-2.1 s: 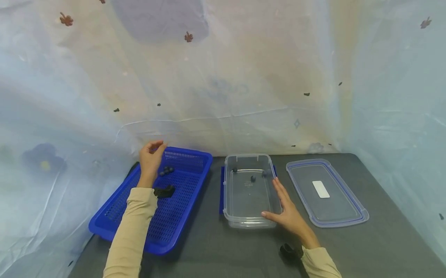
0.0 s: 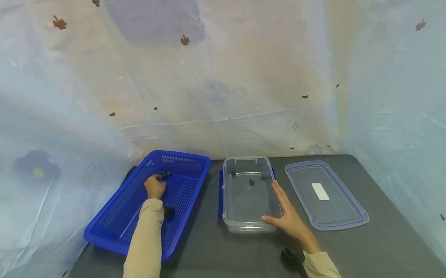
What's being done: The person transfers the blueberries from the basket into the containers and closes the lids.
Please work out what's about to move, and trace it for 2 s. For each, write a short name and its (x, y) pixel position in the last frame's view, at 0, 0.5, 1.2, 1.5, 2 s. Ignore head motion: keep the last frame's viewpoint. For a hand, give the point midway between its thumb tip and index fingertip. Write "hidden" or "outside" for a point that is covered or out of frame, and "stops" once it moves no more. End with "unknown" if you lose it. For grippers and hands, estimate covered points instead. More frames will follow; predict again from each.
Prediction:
blueberry: (160, 178) (163, 178) (168, 164) (175, 161) (194, 157)
left hand: (157, 180) (158, 179) (164, 164) (171, 161) (189, 158)

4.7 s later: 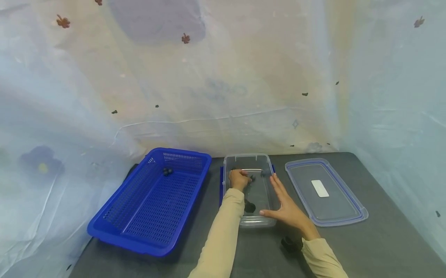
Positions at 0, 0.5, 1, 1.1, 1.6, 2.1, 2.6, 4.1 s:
left hand: (247, 179) (246, 172) (246, 154) (244, 151) (228, 141) (191, 141) (170, 150) (163, 173)

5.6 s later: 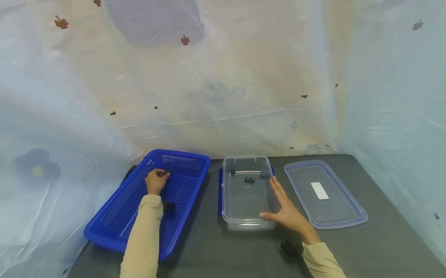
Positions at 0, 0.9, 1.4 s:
blueberry: (167, 175) (176, 156) (198, 148)
left hand: (162, 174) (172, 156) (192, 149)

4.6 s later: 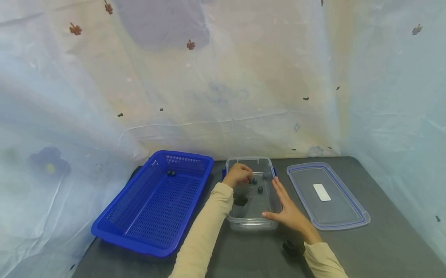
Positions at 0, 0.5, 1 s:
left hand: (250, 175) (246, 159) (225, 144)

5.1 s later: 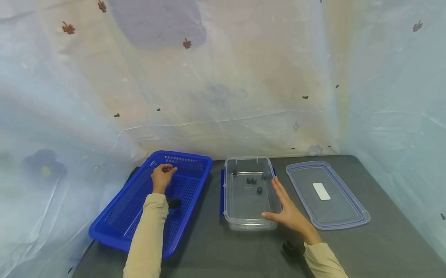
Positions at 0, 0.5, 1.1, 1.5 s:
blueberry: (174, 168) (178, 157) (197, 151) (213, 147)
left hand: (170, 168) (173, 157) (193, 151) (208, 147)

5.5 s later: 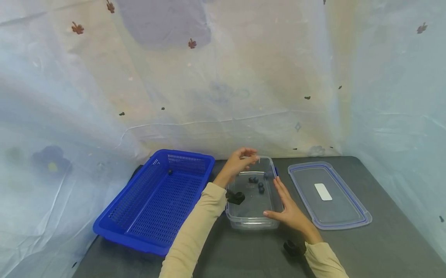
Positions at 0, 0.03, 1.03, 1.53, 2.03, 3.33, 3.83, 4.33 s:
left hand: (255, 155) (254, 155) (189, 142) (171, 152) (169, 165) (170, 178) (169, 176) (172, 167)

